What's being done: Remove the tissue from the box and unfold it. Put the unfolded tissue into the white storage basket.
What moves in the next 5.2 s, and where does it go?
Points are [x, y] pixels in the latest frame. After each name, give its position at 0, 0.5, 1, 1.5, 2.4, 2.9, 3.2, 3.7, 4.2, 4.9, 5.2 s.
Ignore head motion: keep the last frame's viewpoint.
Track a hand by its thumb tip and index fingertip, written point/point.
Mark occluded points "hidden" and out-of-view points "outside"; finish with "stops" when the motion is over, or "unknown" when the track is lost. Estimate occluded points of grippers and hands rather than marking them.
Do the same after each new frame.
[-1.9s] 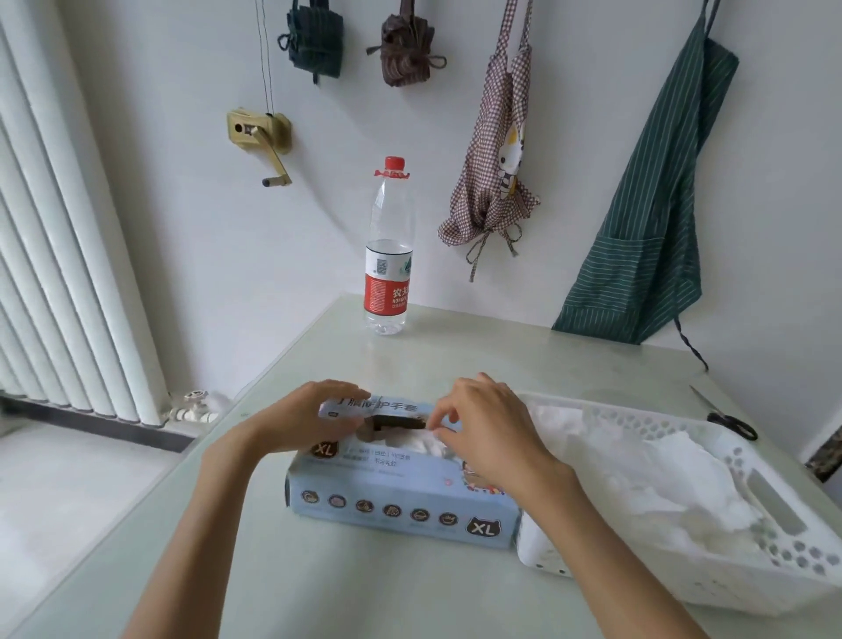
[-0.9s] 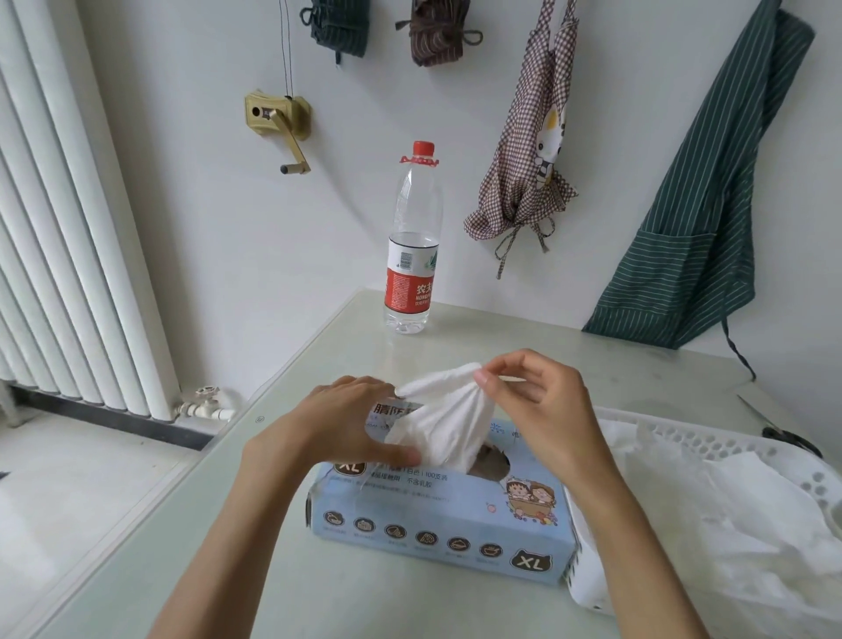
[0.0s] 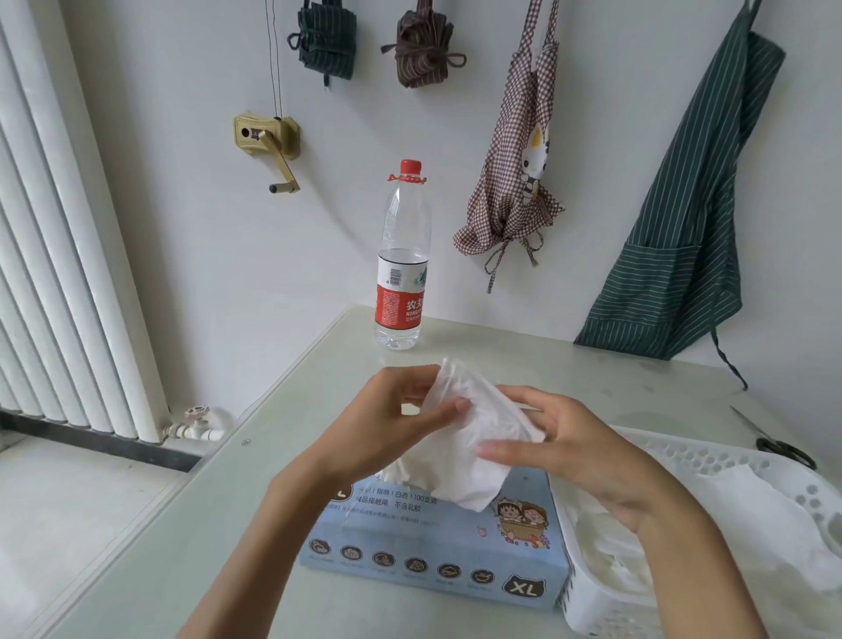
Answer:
white tissue: [460, 441] [501, 406] [724, 416] [837, 412] [687, 494] [707, 518] [683, 515] [691, 523] [726, 524] stops
white tissue: hidden hidden hidden hidden hidden hidden hidden hidden [440, 480] [468, 479] [458, 468]
left hand: [470, 398]/[475, 401] [459, 416]/[450, 418] [613, 394]/[601, 414] [715, 412]/[706, 404] [621, 407]/[627, 403] [665, 504]/[643, 444] [637, 551]/[593, 446] [605, 498]/[557, 405] [411, 509]/[399, 414] [460, 478]/[459, 391] [438, 402]/[436, 408]
right hand: [469, 448]/[467, 397] [567, 360]/[554, 341] [822, 314]/[800, 320] outside [792, 463]/[783, 466] [775, 475]/[753, 438] [728, 558]/[735, 492] [721, 570]/[702, 489] [471, 472]/[440, 450] [464, 453]/[462, 471] [497, 447]/[485, 439]

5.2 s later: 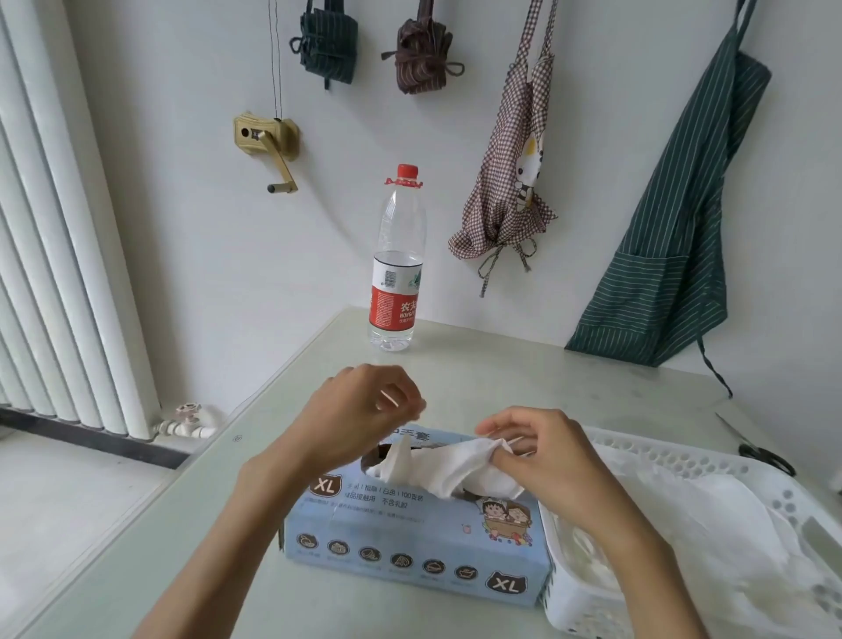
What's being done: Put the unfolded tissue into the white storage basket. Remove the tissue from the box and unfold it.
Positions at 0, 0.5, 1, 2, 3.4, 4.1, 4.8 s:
white tissue: [445, 466] [452, 450] [457, 408] [652, 373] [699, 518] [735, 554] [743, 552]
left hand: [427, 401]/[424, 407] [434, 423]/[429, 408] [401, 398]/[415, 393] [451, 342]/[473, 349] [616, 412]/[577, 389] [622, 508]/[584, 494] [568, 476]/[554, 463]
right hand: [483, 446]/[472, 438] [471, 430]/[462, 412] [524, 364]/[513, 365] [684, 284]/[684, 284] [765, 459]/[768, 460] [723, 522]/[695, 483] [693, 547]/[690, 542]

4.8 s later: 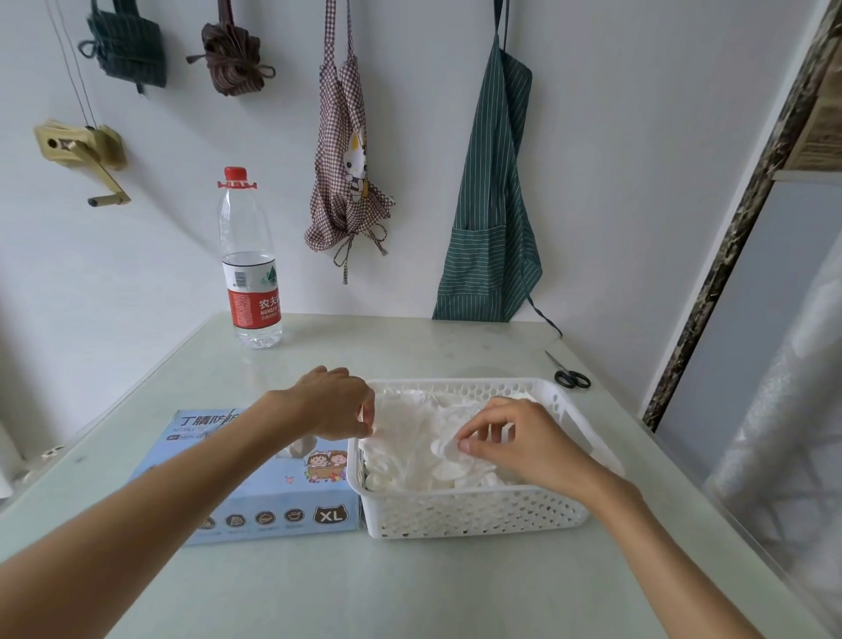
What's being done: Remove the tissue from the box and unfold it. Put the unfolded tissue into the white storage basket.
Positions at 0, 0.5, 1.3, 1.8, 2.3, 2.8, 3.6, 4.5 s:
white tissue: [428, 435] [455, 434] [429, 437] stops
white tissue: hidden [267, 443] [267, 443] [246, 427] [250, 419] [236, 410] [241, 410] [232, 383]
left hand: [380, 420]/[376, 413] [440, 473]/[414, 402] [271, 413]/[282, 375] [217, 456]/[227, 417] [240, 397]/[255, 379] [253, 377]/[253, 385] [272, 397]/[262, 385] [217, 366]/[229, 377]
right hand: [455, 448]/[451, 445] [491, 468]/[493, 412] [401, 413]/[393, 391] [274, 402]/[275, 407] [282, 377]/[276, 387] [262, 391]/[279, 390] [286, 380]/[276, 378] [314, 325]/[308, 330]

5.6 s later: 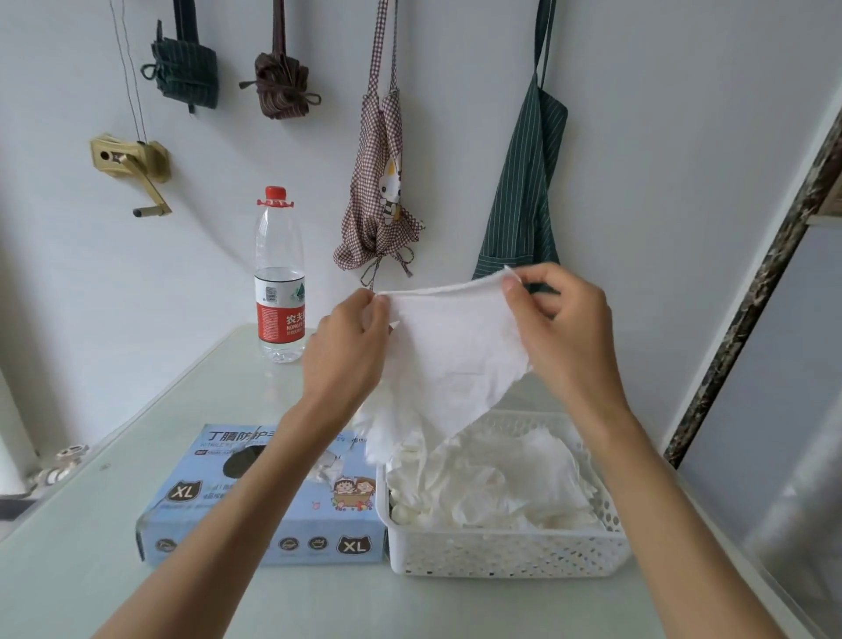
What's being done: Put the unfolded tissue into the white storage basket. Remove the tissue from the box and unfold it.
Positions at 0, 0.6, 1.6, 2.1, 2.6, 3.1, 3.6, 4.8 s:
white tissue: [441, 362] [485, 466] [501, 470] [479, 475] stops
white tissue: hidden hidden hidden hidden [294, 466] [285, 472] [274, 434] [272, 437]
left hand: [380, 291]/[386, 319] [468, 393]/[462, 368] [463, 492]/[454, 425] [429, 464]/[417, 449] [269, 442]/[272, 407] [253, 489]/[246, 416] [259, 464]/[261, 385] [254, 406]/[263, 404]
right hand: [509, 277]/[503, 289] [550, 417]/[559, 406] [559, 462]/[536, 429] [485, 493]/[479, 467] [377, 448]/[371, 448] [309, 478]/[318, 472] [279, 407]/[281, 409] [306, 442]/[302, 415]

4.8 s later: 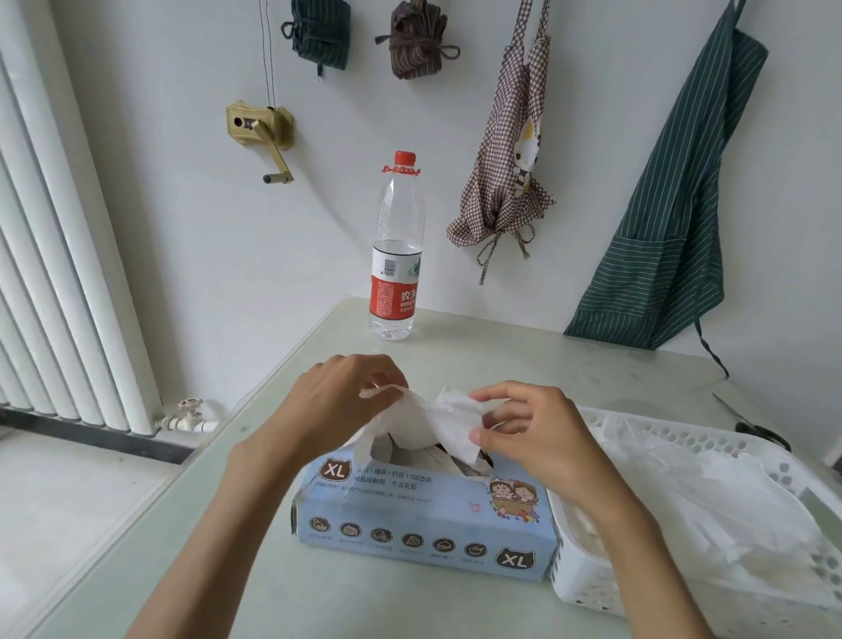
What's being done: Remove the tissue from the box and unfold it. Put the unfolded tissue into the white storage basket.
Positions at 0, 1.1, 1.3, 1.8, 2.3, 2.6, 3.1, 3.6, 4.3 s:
white tissue: [428, 424] [419, 399] [492, 364] [748, 352] [787, 320] [754, 434] [692, 496] [725, 503] [738, 517]
left hand: [405, 387]/[411, 385] [398, 342]/[404, 344] [422, 292]/[428, 307] [597, 350]/[596, 361] [566, 255]/[574, 282] [647, 340]/[629, 336] [636, 383]/[623, 362] [638, 535]/[616, 457] [660, 564]/[632, 441]
right hand: [465, 434]/[465, 404] [481, 392]/[476, 392] [550, 329]/[546, 332] [772, 247]/[745, 247] [822, 202]/[784, 213] [789, 365]/[781, 385] [761, 437]/[758, 438] [752, 451]/[758, 432] [775, 585]/[713, 470]

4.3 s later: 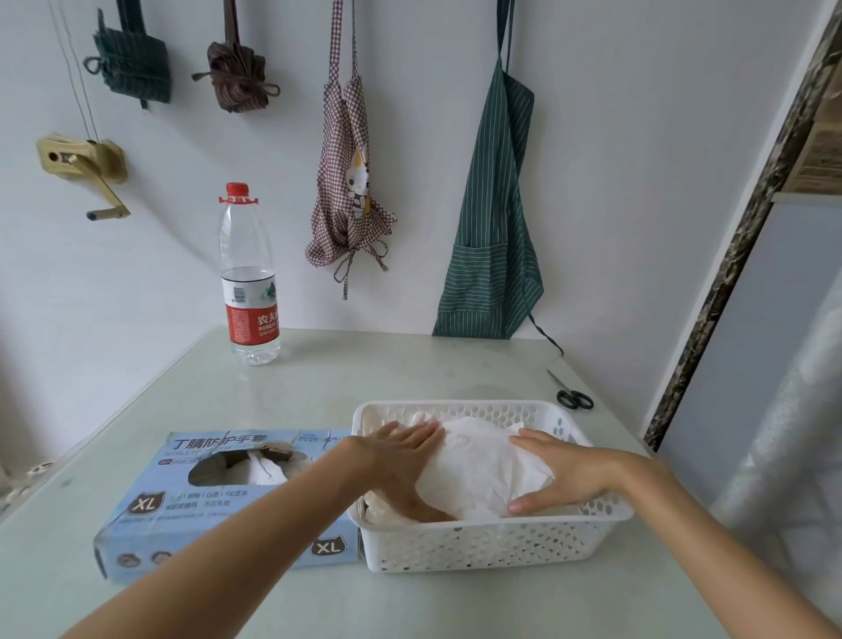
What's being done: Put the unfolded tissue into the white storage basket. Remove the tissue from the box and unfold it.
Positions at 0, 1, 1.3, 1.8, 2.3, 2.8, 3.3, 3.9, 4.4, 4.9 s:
white tissue: [471, 468] [448, 468] [448, 468] [448, 468] [448, 468] [448, 468] [448, 468] [448, 468] [448, 468] hidden
white tissue: [263, 468] [238, 468] [266, 454] [250, 452] [252, 443] [242, 433] [266, 386] [404, 354] [406, 328] [461, 455]
left hand: [452, 520]/[444, 422] [211, 440]/[221, 410] [211, 416]/[226, 383] [215, 423]/[217, 421] [242, 419]/[241, 417] [221, 420]/[236, 383] [229, 362]/[240, 364] [327, 349]/[345, 345] [322, 263]/[350, 276] [429, 373]/[417, 375]
right hand: [514, 514]/[509, 433] [250, 472]/[257, 468] [255, 428]/[257, 429] [280, 460]/[286, 456] [246, 419]/[264, 405] [284, 408]/[282, 407] [296, 330]/[293, 333] [429, 264]/[429, 264] [495, 246]/[484, 271] [526, 400]/[527, 401]

